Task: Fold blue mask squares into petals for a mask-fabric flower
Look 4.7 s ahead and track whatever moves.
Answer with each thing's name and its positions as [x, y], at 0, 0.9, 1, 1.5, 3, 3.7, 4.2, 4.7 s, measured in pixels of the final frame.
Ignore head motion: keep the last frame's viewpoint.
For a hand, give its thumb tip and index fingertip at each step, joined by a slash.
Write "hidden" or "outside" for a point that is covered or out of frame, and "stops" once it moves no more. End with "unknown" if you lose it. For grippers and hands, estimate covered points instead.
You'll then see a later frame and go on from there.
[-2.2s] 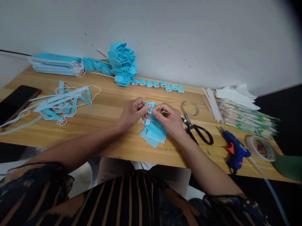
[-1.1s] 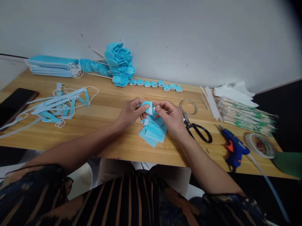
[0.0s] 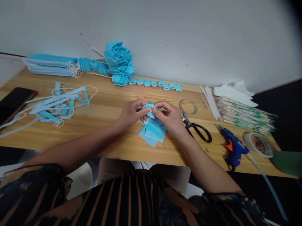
folded blue mask petal: [149, 109] [147, 106] [146, 104] [146, 106] stops
left hand: [155, 109]/[147, 111] [152, 103]/[145, 108] [150, 101]/[144, 106] [152, 104]/[146, 108] [155, 107]/[147, 110] [153, 107]/[146, 111] stops
right hand: [152, 109]/[153, 110] [158, 106]/[156, 103] [157, 108]/[155, 103] [149, 112]/[148, 111] [150, 110]/[153, 111] [151, 109]/[152, 109] [157, 104]/[155, 103] [155, 105]/[156, 107]

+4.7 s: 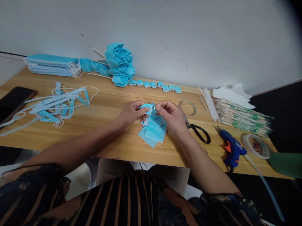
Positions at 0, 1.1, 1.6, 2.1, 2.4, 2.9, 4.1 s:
right hand: [155, 106]/[156, 108] [154, 111]/[152, 115] [158, 107]/[156, 112] [154, 110]/[152, 114] [153, 110]/[151, 114] [155, 109]/[153, 112] [153, 112]/[149, 114]

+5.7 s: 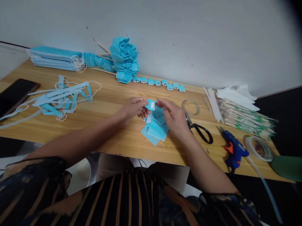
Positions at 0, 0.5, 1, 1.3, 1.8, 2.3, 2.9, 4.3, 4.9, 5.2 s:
folded blue mask petal: [151, 105] [154, 107] [155, 105] [156, 105] [156, 109] [154, 103] [155, 103] [153, 108] stops
left hand: [149, 103]/[148, 108] [158, 109]/[151, 113] [155, 109]/[149, 112] [155, 107]/[149, 112] [157, 113]/[151, 116] [152, 104]/[147, 110] [152, 105]/[147, 111] [154, 112]/[149, 115] [155, 112]/[149, 115] [154, 109]/[149, 115]
right hand: [162, 107]/[153, 99] [155, 107]/[156, 96] [159, 102]/[156, 95] [158, 104]/[156, 97] [154, 106]/[152, 102] [155, 107]/[154, 98] [160, 102]/[155, 98] [189, 120]/[185, 117] [185, 117]/[183, 118] [186, 116]/[184, 118]

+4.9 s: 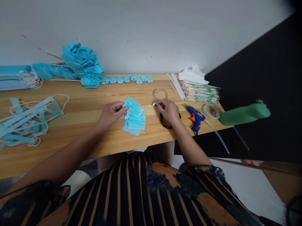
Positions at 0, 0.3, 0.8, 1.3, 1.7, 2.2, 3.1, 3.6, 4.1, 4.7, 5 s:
small white tape piece: [156, 104] [156, 103] [161, 100] [132, 100] [131, 102] [130, 102] [128, 103] [128, 103] [129, 104] hidden hidden
right hand: [158, 104]/[156, 105] [158, 103]/[157, 105] [162, 100]/[162, 102] [136, 102]/[133, 103] [133, 106]/[131, 106] [133, 106]/[130, 107] [132, 105]/[129, 107] [132, 106]/[127, 106] [135, 101]/[129, 96] [131, 104]/[127, 97] [130, 105]/[127, 99]

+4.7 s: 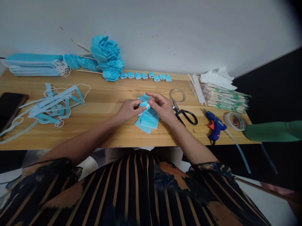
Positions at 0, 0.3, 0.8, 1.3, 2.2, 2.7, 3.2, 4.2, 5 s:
folded blue mask petal: [145, 105] [145, 104] [148, 104] [147, 101] [154, 90] stops
left hand: [147, 108]/[140, 111] [148, 107]/[141, 110] [146, 104]/[140, 107] [146, 103]/[139, 108] [138, 92]/[136, 101] [139, 93]/[137, 101] [141, 95]/[138, 103] [140, 97]/[136, 107] [140, 97]/[137, 106]
right hand: [148, 101]/[144, 94] [147, 103]/[143, 96] [149, 100]/[146, 95] [145, 106]/[143, 95] [163, 93]/[158, 86] [146, 108]/[144, 104] [149, 106]/[145, 104] [153, 78]/[154, 70] [156, 93]/[151, 91]

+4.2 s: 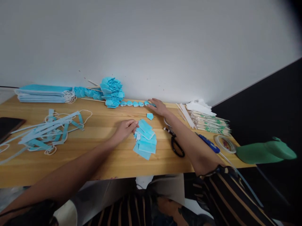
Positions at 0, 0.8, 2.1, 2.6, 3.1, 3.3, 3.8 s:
blue and white mask square: [146, 129] [146, 129] [143, 117] [140, 121] stops
left hand: [138, 122]/[134, 131] [138, 122]/[135, 130] [129, 110]/[134, 117] [139, 121]/[135, 124] [138, 118]/[135, 121] [139, 119]/[136, 123] [139, 118]/[140, 122]
right hand: [148, 106]/[149, 100] [152, 118]/[147, 117] [149, 115]/[152, 120] [148, 117]/[146, 114] [145, 124]/[144, 121] [145, 123]/[145, 121] [145, 122]/[146, 123]

